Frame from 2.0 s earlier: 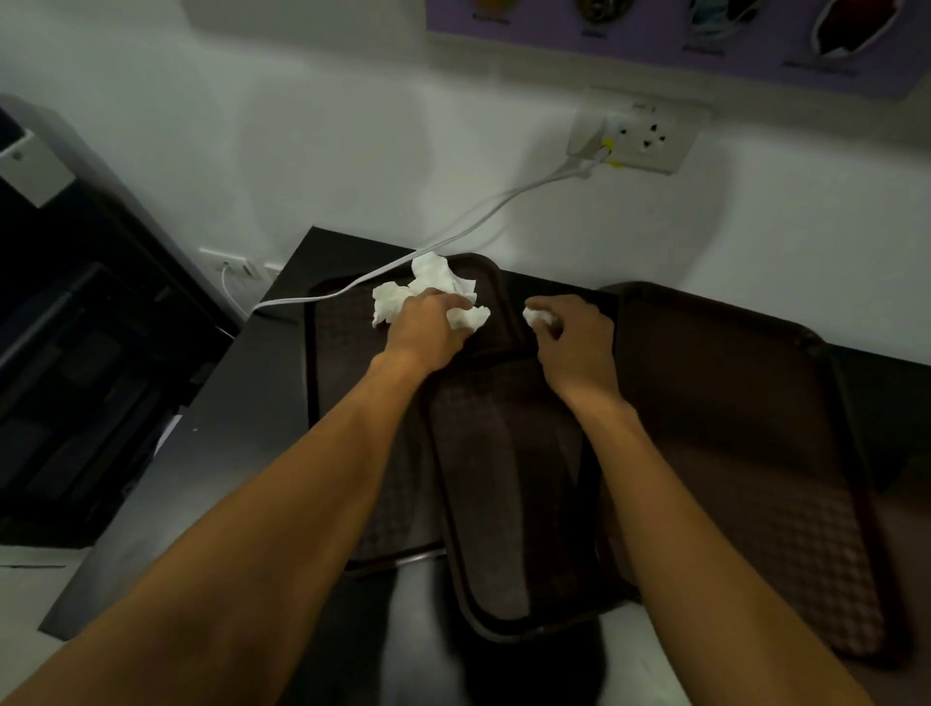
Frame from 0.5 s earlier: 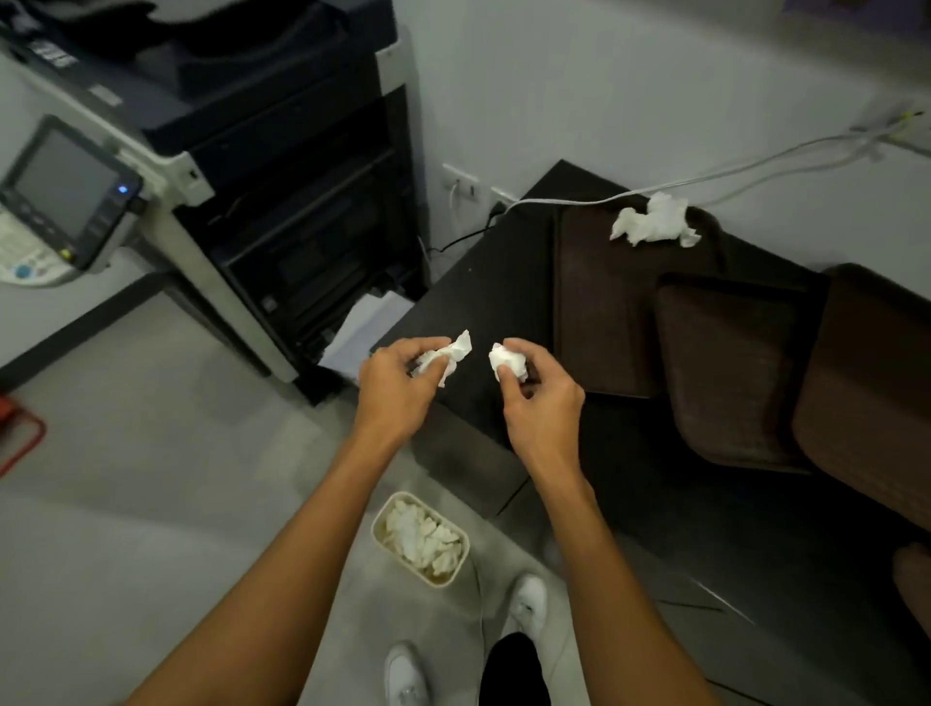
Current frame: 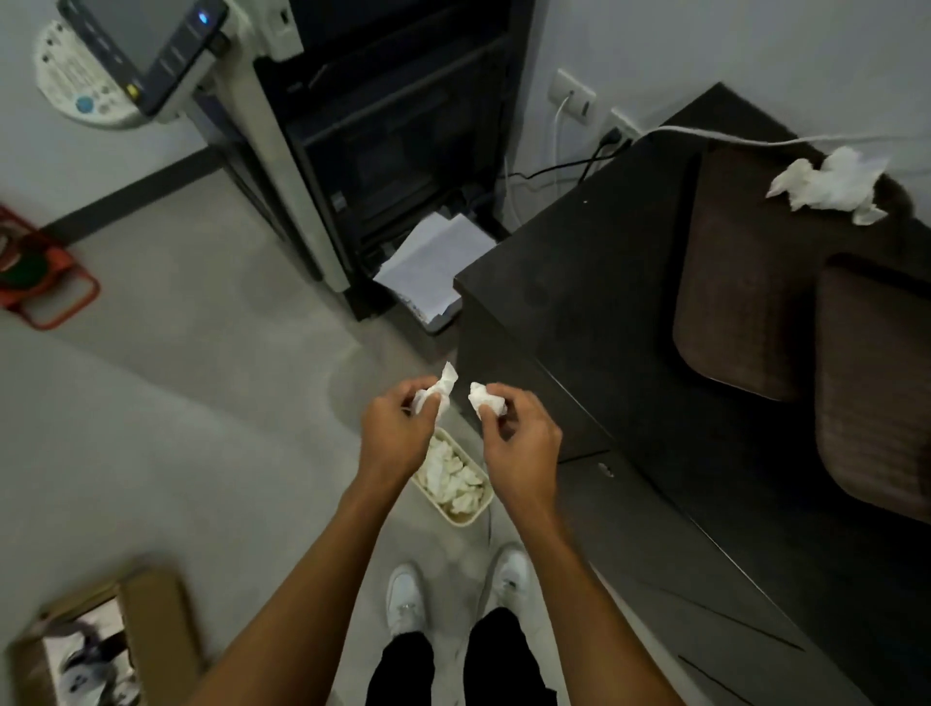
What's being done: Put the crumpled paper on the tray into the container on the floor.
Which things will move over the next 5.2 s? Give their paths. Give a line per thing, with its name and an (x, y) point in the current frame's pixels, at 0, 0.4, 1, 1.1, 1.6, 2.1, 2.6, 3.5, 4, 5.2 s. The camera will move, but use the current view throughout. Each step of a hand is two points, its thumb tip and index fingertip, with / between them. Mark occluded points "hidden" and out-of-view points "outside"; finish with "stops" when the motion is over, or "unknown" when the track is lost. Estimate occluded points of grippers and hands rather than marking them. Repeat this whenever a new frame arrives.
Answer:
small crumpled white paper: (438, 389) (421, 438) (411, 470) (409, 475) (434, 469) (447, 470) hidden hidden hidden hidden
small crumpled white paper: (486, 399) (470, 438) (450, 469) (442, 473) (464, 478) (464, 478) hidden hidden hidden hidden
large crumpled white paper: (851, 182) (851, 182) (851, 182) (851, 182) (851, 182) (851, 182) (851, 182) (851, 182) (851, 182) (891, 189)
left hand: (436, 395)/(439, 381) (421, 441)/(420, 436) (410, 471)/(411, 470) (409, 475)/(410, 474) (430, 471)/(431, 464) (440, 478)/(440, 462) (429, 460)/(425, 450) (642, 292)/(645, 268) (904, 189)/(905, 158) (827, 192)/(828, 179)
right hand: (489, 407)/(488, 391) (468, 438)/(467, 429) (442, 471)/(447, 462) (435, 476)/(438, 467) (468, 480)/(474, 456) (477, 489)/(478, 462) (462, 471)/(471, 440) (697, 339)/(743, 278) outside (897, 207)/(899, 204)

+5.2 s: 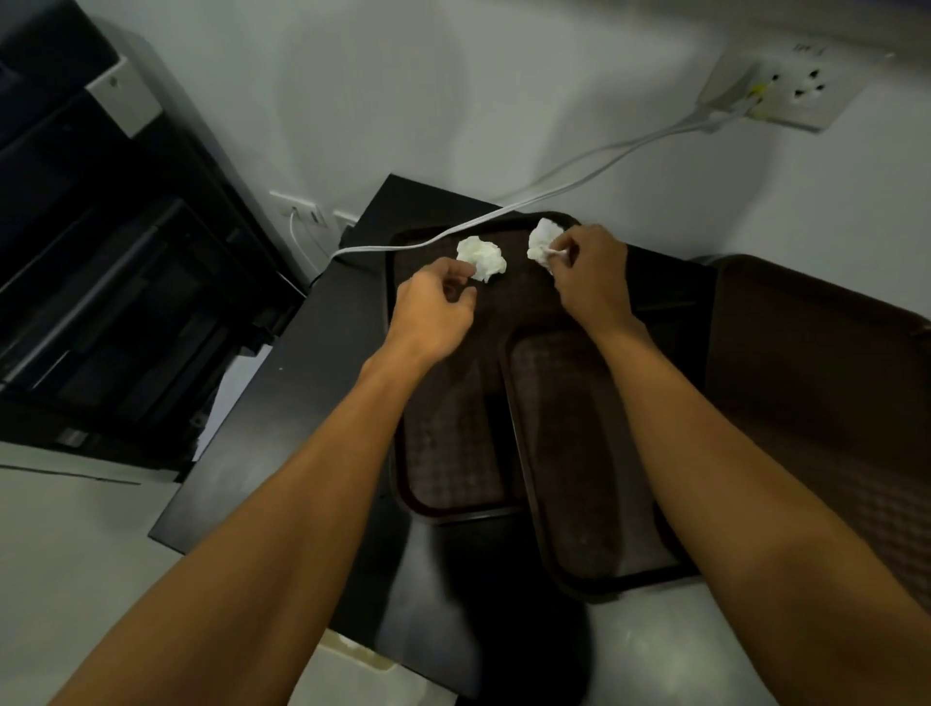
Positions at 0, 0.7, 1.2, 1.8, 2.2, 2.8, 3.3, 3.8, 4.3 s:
crumpled white paper ball: (480, 258) (495, 266) (486, 271) (439, 289) (429, 293) (377, 330) (239, 525) outside (275, 671)
large crumpled white paper: (545, 242) (588, 279) (586, 274) (546, 286) (532, 291) (474, 309) (312, 559) outside (335, 647)
left hand: (471, 288)/(472, 270) (487, 283)/(495, 255) (479, 277)/(484, 262) (433, 296)/(428, 280) (422, 300)/(417, 282) (370, 342)/(362, 325) (233, 545)/(212, 534) outside (277, 676)/(270, 671)
right hand: (555, 258)/(557, 254) (611, 283)/(595, 254) (603, 278)/(601, 255) (550, 277)/(543, 260) (522, 300)/(528, 267) (472, 309)/(463, 285) (317, 547)/(308, 518) outside (332, 650)/(326, 636)

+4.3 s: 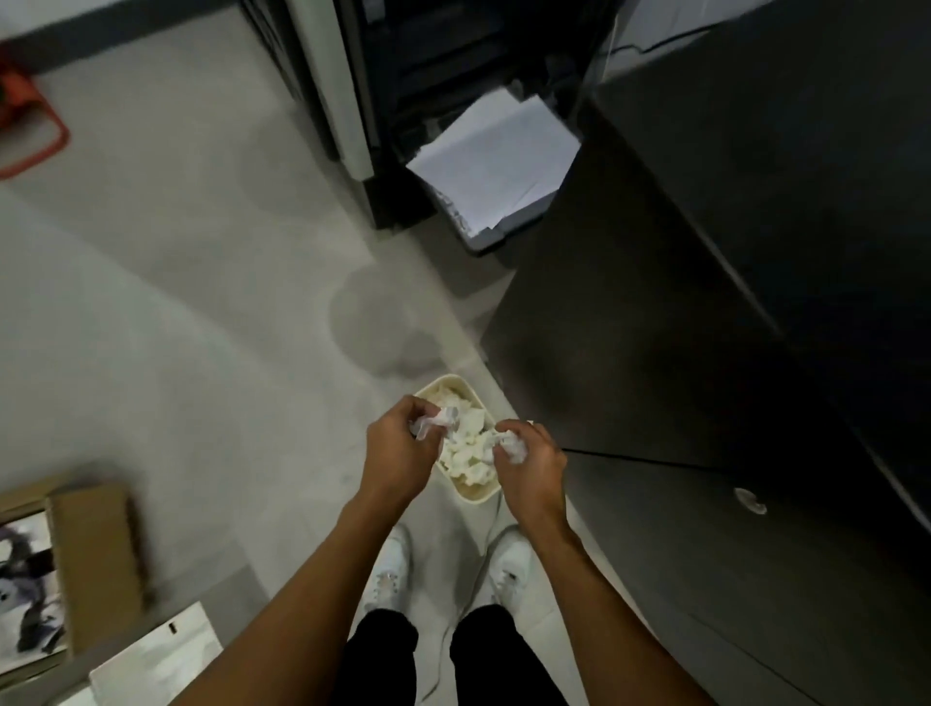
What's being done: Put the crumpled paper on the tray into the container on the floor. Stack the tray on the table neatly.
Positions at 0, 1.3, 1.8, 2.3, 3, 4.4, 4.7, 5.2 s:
large crumpled white paper: (505, 445) (478, 463) (478, 463) (478, 463) hidden hidden hidden hidden
left hand: (441, 428)/(438, 418) (464, 472)/(471, 442) (461, 468)/(469, 446) (447, 455)/(458, 438) outside outside outside outside
right hand: (496, 446)/(497, 428) (499, 471)/(508, 445) (499, 476)/(509, 449) (510, 473)/(531, 425) outside outside outside outside

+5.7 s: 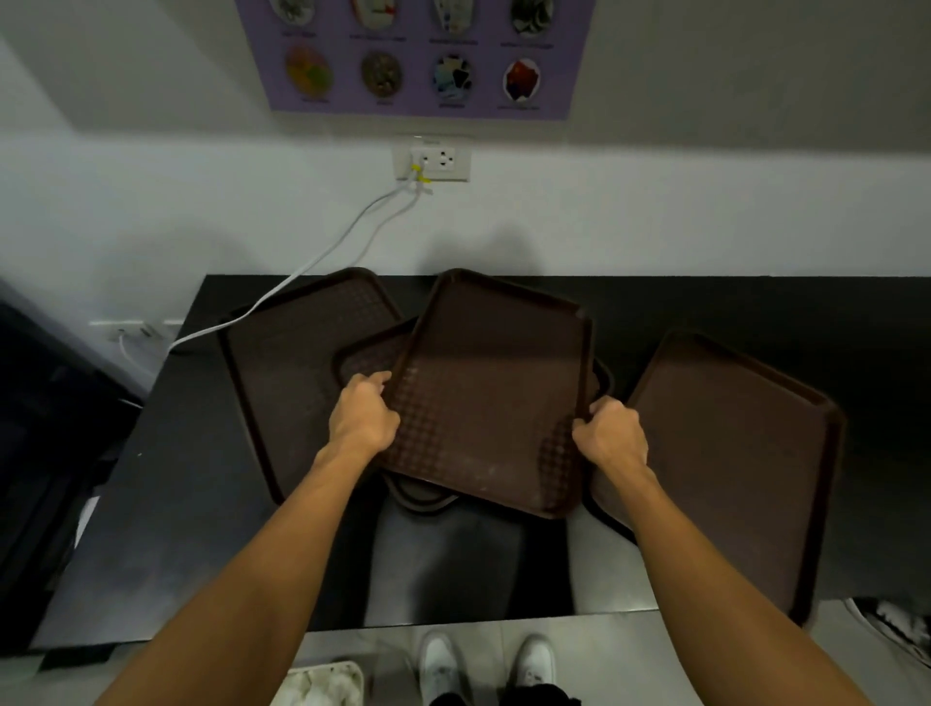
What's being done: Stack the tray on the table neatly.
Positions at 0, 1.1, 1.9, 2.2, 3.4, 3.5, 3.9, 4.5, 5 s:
dark brown plastic tray: (387, 364) (387, 364) (457, 409) (470, 413) (442, 411) (441, 411) (411, 397) (361, 402) (351, 400)
reddish-brown plastic tray: (490, 393) (482, 398) (473, 394) (495, 392) (549, 402) (551, 404) (568, 418) (582, 419) (582, 419)
left hand: (385, 410)/(388, 372) (377, 341)/(395, 319) (386, 336)/(390, 321) (406, 348)/(409, 330) (406, 372)/(410, 365) (399, 375)/(403, 366) (323, 385)/(325, 368) (240, 422)/(240, 408) (241, 439)/(240, 428)
right hand: (582, 420)/(593, 413) (506, 460)/(520, 473) (523, 442)/(545, 442) (575, 425)/(588, 428) (634, 433)/(663, 403) (638, 434)/(664, 409) (655, 438)/(679, 416) (493, 401)/(490, 371) (449, 402)/(456, 368)

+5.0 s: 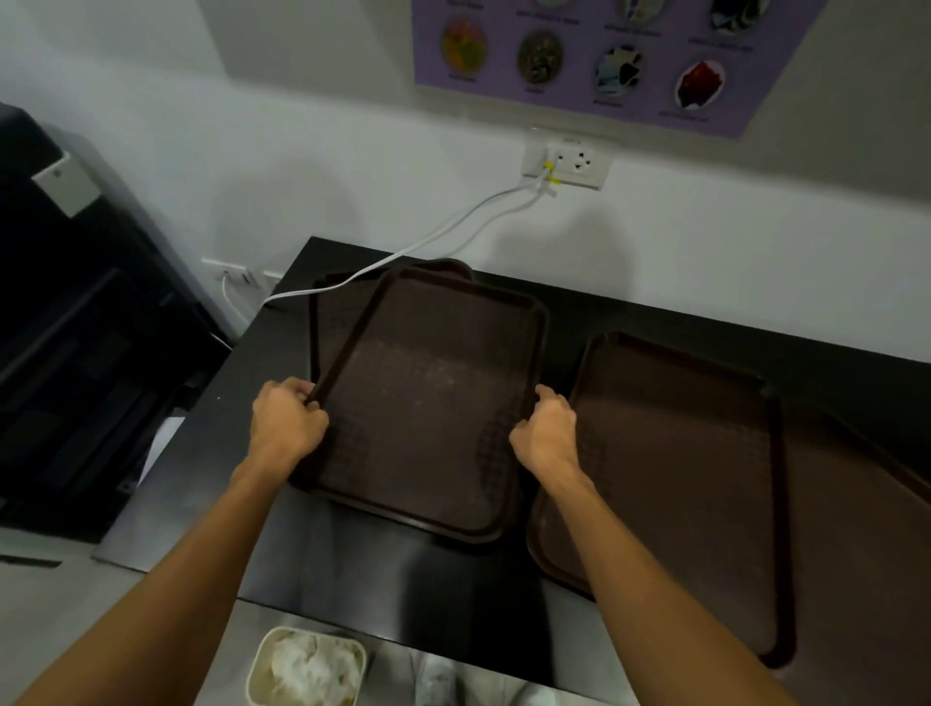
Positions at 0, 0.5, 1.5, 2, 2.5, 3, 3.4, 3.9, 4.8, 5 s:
dark brown plastic tray: (426, 397) (405, 367) (436, 396) (436, 396) (436, 396) (436, 396) hidden hidden hidden hidden
reddish-brown plastic tray: (672, 488) (672, 488) (672, 488) (661, 481) (662, 474) (528, 417) (433, 408) (426, 391) stops
left hand: (312, 408)/(313, 397) (308, 412)/(305, 418) (390, 404)/(390, 389) (579, 433)/(562, 399) (561, 419)/(562, 386) (425, 396)/(420, 369) (328, 403)/(324, 373) (327, 376)/(326, 356) (585, 436)/(588, 420) (672, 488)/(666, 465)
right hand: (525, 424)/(539, 388) (506, 354)/(500, 333) (570, 426)/(573, 401) (748, 507)/(778, 481) (782, 524)/(804, 493) (644, 429)/(645, 396) (534, 404)/(528, 381) (517, 390)/(529, 365) (656, 459)/(669, 443) (733, 526)/(749, 510)

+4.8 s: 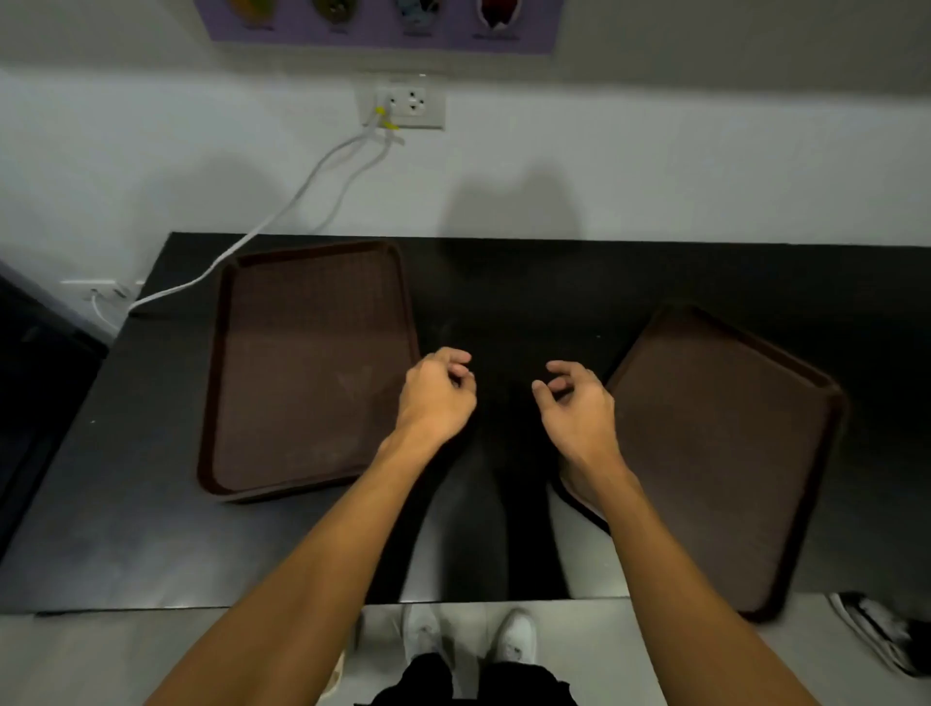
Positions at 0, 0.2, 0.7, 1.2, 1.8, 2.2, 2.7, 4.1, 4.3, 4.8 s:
brown plastic tray: (713, 451) (713, 451) (706, 452) (614, 423) (569, 410) (531, 398) (394, 368) (316, 364) (318, 356) (300, 375)
left hand: (468, 375)/(469, 359) (554, 403)/(549, 384) (619, 433)/(598, 396) (533, 427)/(506, 395) (472, 426)/(453, 402) (422, 406)/(413, 384) (272, 406)/(261, 387) (200, 393)/(199, 375) (202, 383)/(203, 367) (181, 382)/(183, 365)
right hand: (537, 381)/(548, 364) (611, 425)/(625, 408) (715, 495)/(765, 479) (632, 466)/(668, 434) (629, 421)/(671, 391) (605, 389)/(646, 350) (462, 355)/(493, 312) (416, 360)/(423, 341) (417, 350)/(422, 332) (394, 380)/(406, 368)

